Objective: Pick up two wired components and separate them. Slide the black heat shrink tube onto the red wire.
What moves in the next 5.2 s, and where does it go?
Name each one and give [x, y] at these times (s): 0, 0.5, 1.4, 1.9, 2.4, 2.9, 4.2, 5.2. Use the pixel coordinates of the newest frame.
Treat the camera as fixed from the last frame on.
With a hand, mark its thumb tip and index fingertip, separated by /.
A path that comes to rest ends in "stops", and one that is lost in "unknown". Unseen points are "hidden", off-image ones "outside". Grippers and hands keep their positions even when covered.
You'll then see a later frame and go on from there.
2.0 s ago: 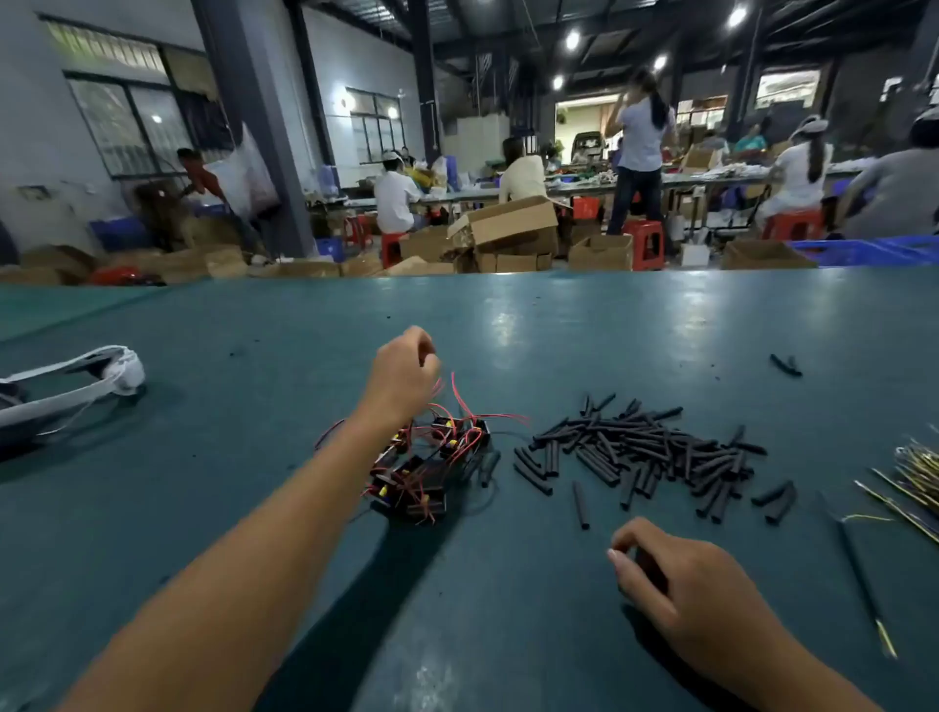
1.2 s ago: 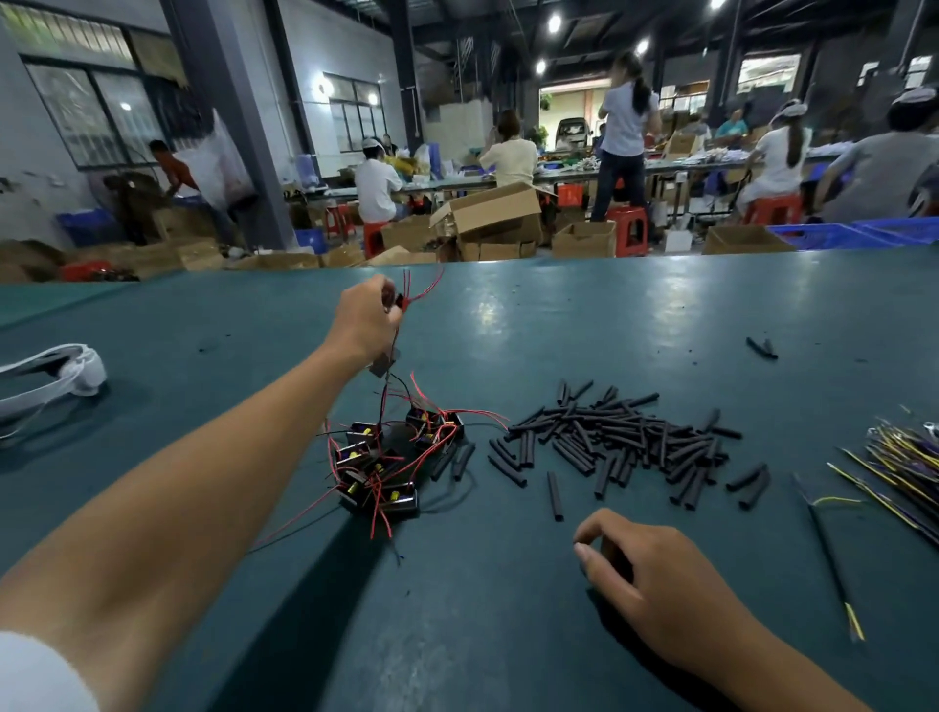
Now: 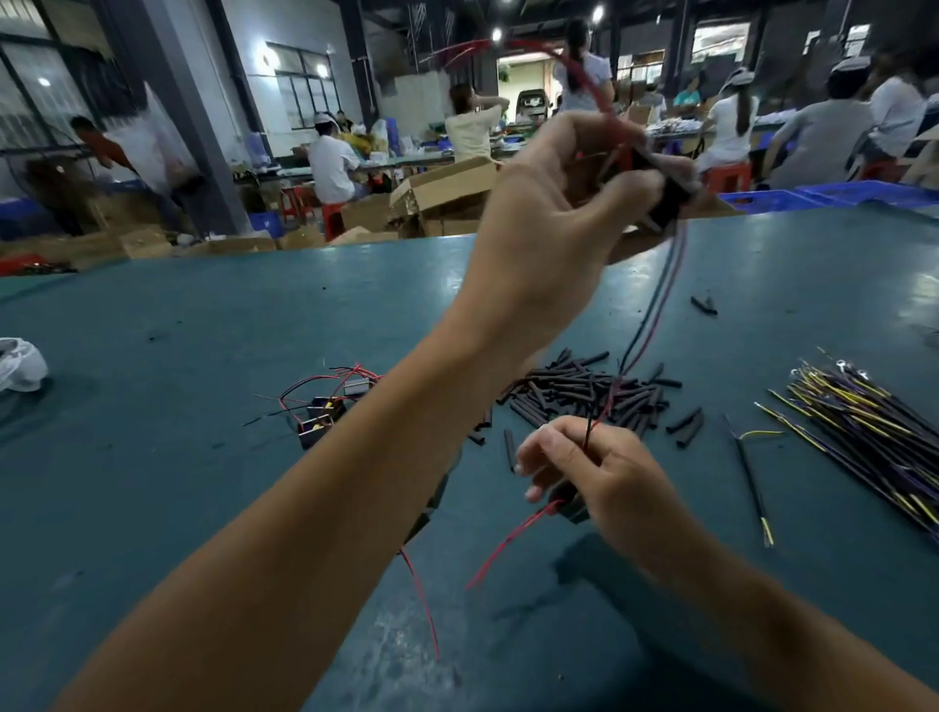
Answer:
black box component with red and black wires: [656, 191] [506, 476] [420, 496] [434, 483] [455, 503] hidden [459, 514] [463, 527]
black box component with red and black wires: [572, 502] [631, 521] [579, 492] [595, 467] [621, 454] [642, 444] [625, 473] hidden
black box component with long red wires: [417, 524] [332, 481] stops
left hand: [634, 197]/[632, 164] [505, 468]/[506, 486] [481, 423]/[488, 428] [460, 497]/[432, 483] [487, 473]/[455, 487] [489, 492]/[480, 484] [499, 472]/[486, 486] [495, 488]/[484, 499]
right hand: [543, 430]/[527, 459] [575, 472]/[565, 478] [592, 398]/[582, 414] [648, 449]/[613, 466] [532, 500]/[540, 453] [609, 462]/[625, 405] [610, 470]/[616, 462] [552, 457]/[554, 452]

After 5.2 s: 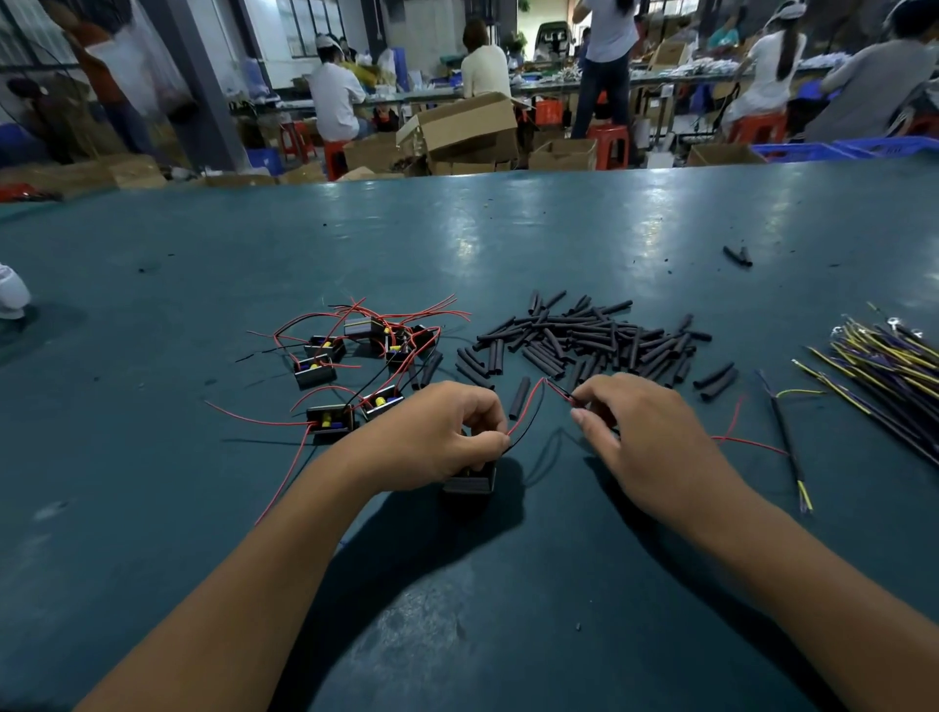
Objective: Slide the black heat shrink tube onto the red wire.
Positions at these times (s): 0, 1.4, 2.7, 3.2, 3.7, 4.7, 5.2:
black box component with red and black wires: [471, 477] [470, 503] [481, 509] [480, 513] [479, 516] hidden hidden
black box component with red and black wires: hidden [636, 427] [623, 469] [617, 471] [618, 473] [610, 477] [608, 478]
left hand: [507, 437]/[496, 449] [531, 387]/[536, 388] [576, 427]/[581, 423] [582, 435]/[584, 432] [568, 420]/[580, 428] [579, 436]/[583, 445] [575, 436]/[576, 441]
right hand: [571, 408]/[573, 403] [574, 418]/[576, 418] [592, 398]/[593, 395] [592, 406]/[614, 435] [603, 403]/[609, 408] [591, 428]/[596, 428] [590, 424]/[606, 451]

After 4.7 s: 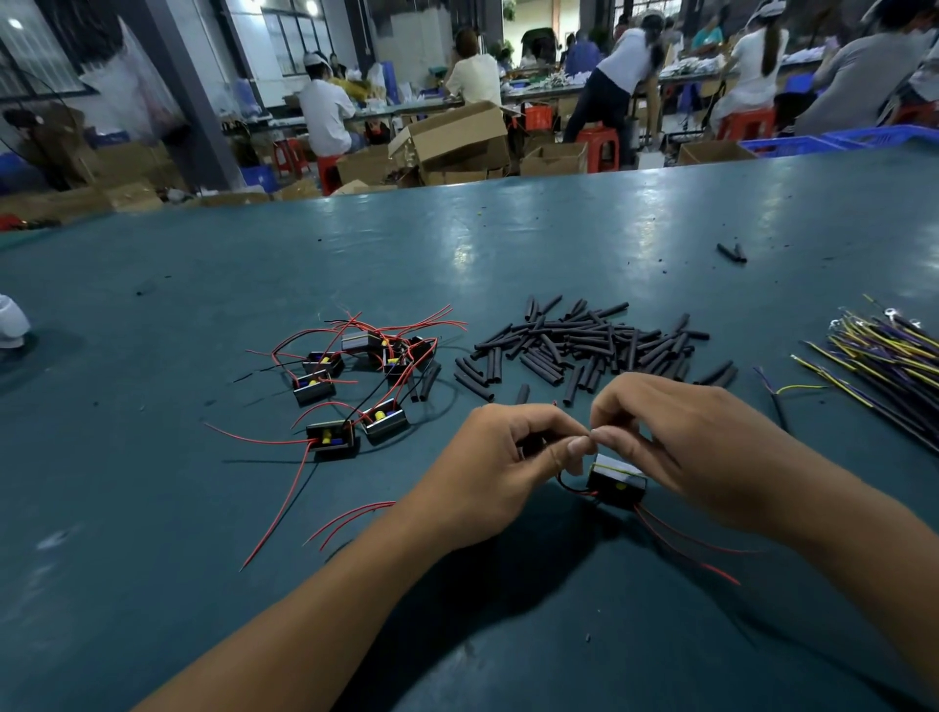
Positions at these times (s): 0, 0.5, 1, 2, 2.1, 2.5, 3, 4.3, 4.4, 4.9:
black box component with red and black wires: [616, 482] [614, 483] [619, 490] [621, 489] [619, 491] [617, 488] [617, 510] [621, 510] [621, 510] [625, 503]
left hand: [583, 442]/[587, 450] [578, 442]/[580, 447] [578, 436]/[588, 451] [579, 434]/[590, 453] [578, 434]/[592, 451] [580, 439]/[582, 446] [579, 432]/[587, 445] [592, 441]/[600, 456] [590, 440]/[598, 455] [557, 420]/[573, 418]
right hand: [595, 433]/[600, 433] [594, 429]/[611, 455] [610, 424]/[618, 424] [611, 429]/[617, 423] [611, 417]/[621, 427] [598, 422]/[618, 448] [608, 434]/[613, 430] [609, 432]/[617, 441] [641, 393]/[646, 400] [726, 403]/[712, 392]

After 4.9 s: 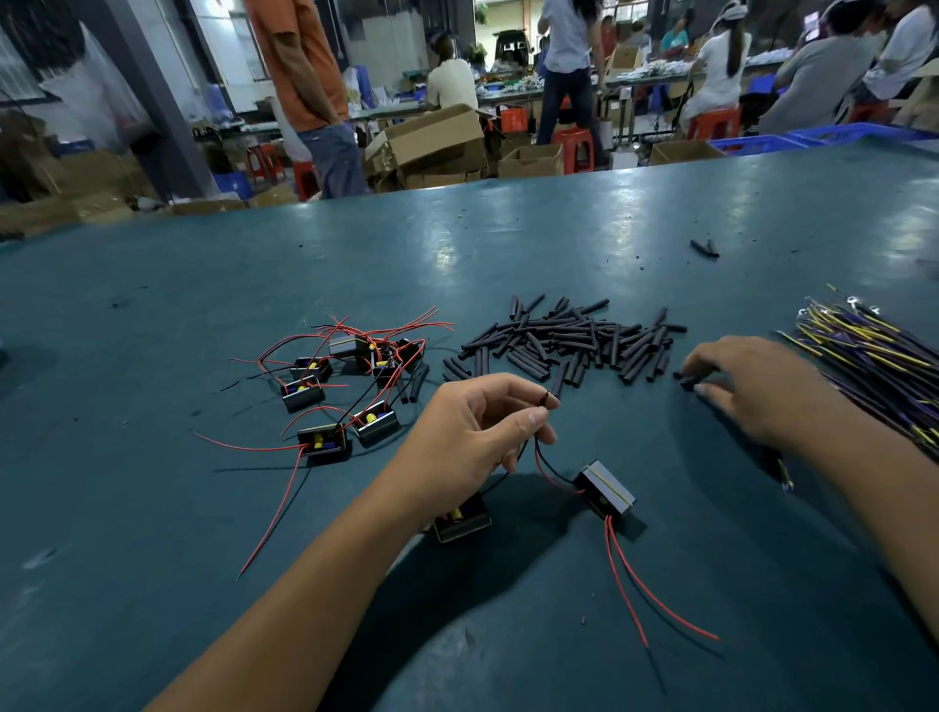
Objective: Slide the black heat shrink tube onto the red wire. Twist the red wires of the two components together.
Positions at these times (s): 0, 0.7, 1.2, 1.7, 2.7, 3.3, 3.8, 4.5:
black box component with red and black wires: [603, 490] [603, 486] [601, 489] [595, 490] [596, 488] [596, 508] [579, 483] [564, 477]
black heat shrink tube: [690, 382] [675, 376] [609, 382] [596, 385] [553, 433] [546, 414] [525, 407] [514, 404]
left hand: [535, 414]/[551, 411] [544, 415]/[554, 413] [550, 418]/[560, 423] [555, 427]/[565, 429] [525, 420]/[543, 407] [544, 442]/[545, 425] [526, 432]/[524, 424] [517, 431]/[513, 425]
right hand: [697, 392]/[684, 381] [659, 350]/[655, 348] [624, 339]/[630, 343] [614, 338]/[628, 357] [540, 411]/[562, 415] [558, 472]/[591, 444] [561, 469]/[555, 468] [562, 484]/[554, 458]

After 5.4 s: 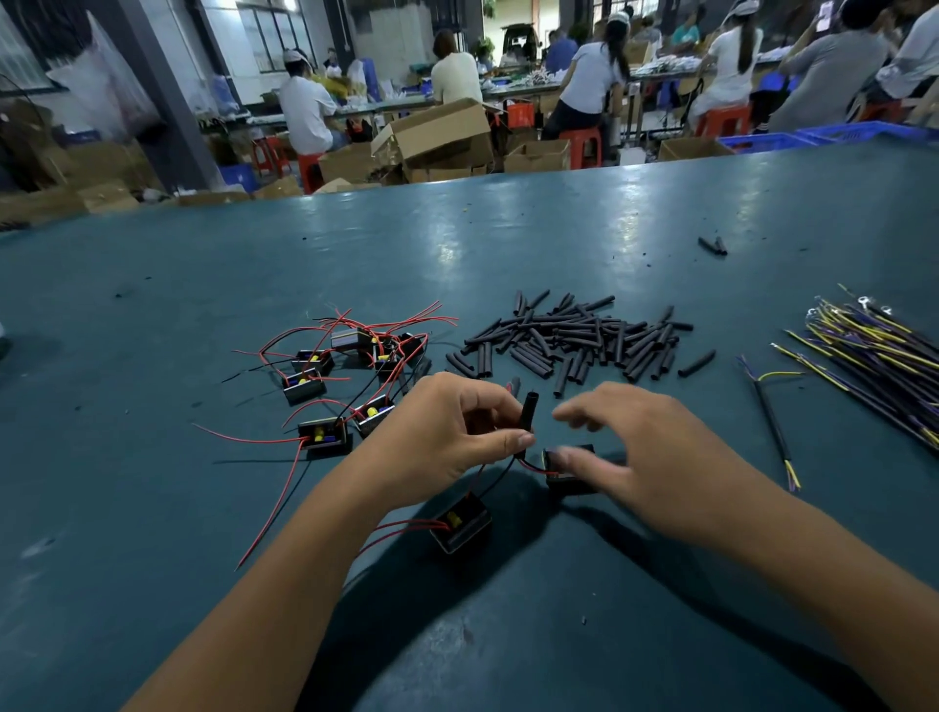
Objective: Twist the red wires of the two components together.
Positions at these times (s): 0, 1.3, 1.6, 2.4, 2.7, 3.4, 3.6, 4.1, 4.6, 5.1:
black box component with red and black wires: [461, 524] [525, 514] [529, 515] [532, 508] [524, 504] stops
black box component with red and black wires: [569, 468] [570, 499] [576, 496] [571, 495] [569, 496] [567, 499] [568, 499] [571, 495] stops
black heat shrink tube: [527, 415] [563, 448] [567, 442] [567, 432] [570, 434] [569, 439] [568, 440] [575, 438] [581, 438] [584, 436]
left hand: [531, 440]/[523, 441] [535, 516]/[527, 477] [552, 513]/[526, 492] [533, 412]/[531, 429] [538, 403]/[529, 402] [538, 400]/[533, 405] [536, 400]/[531, 407] [543, 401]/[538, 409] [561, 371]/[561, 369] [564, 379]/[568, 388]
right hand: [548, 446]/[547, 413] [565, 520]/[563, 481] [566, 509]/[570, 480] [557, 508]/[568, 470] [566, 493]/[566, 474] [533, 381]/[555, 355] [543, 374]/[556, 365] [564, 349]/[580, 357] [570, 348]/[579, 357] [602, 334]/[591, 336]

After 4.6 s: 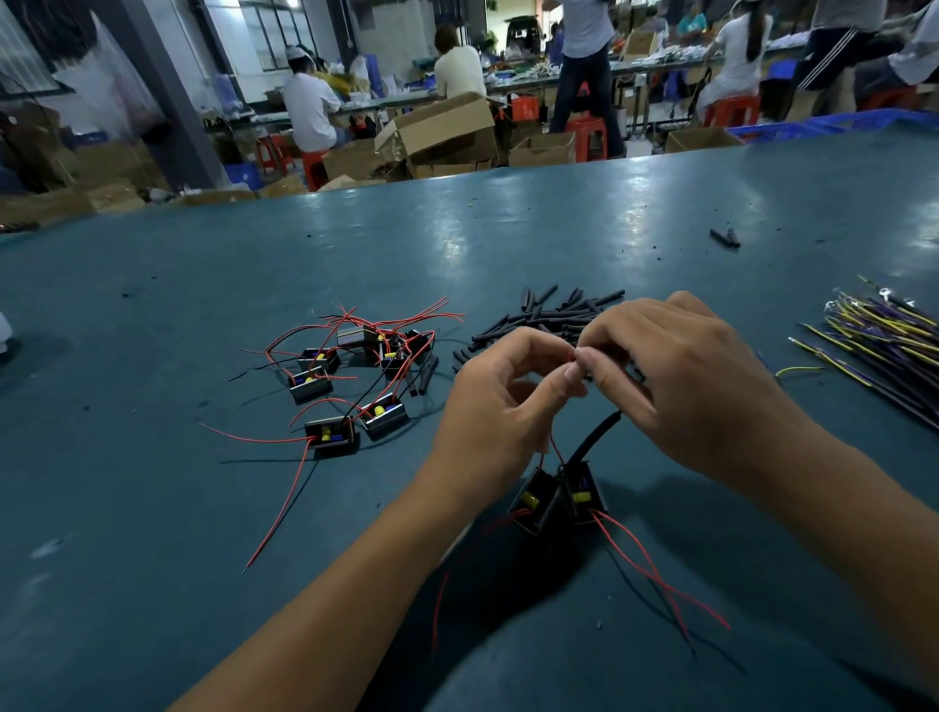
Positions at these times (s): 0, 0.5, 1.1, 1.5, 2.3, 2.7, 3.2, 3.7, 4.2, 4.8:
left hand: [573, 369]/[573, 368] [577, 377]/[580, 387] [578, 379]/[584, 391] [575, 378]/[578, 394] [576, 386]/[578, 396] [578, 389]/[580, 399] [577, 390]/[586, 405] [568, 387]/[568, 403] [572, 388]/[578, 400] [586, 404]/[593, 418]
right hand: [583, 346]/[592, 355] [616, 332]/[605, 334] [594, 356]/[604, 354] [601, 347]/[607, 354] [604, 361]/[597, 359] [604, 368]/[600, 359] [608, 371]/[603, 367] [595, 349]/[623, 375] [603, 365]/[603, 364] [612, 392]/[606, 379]

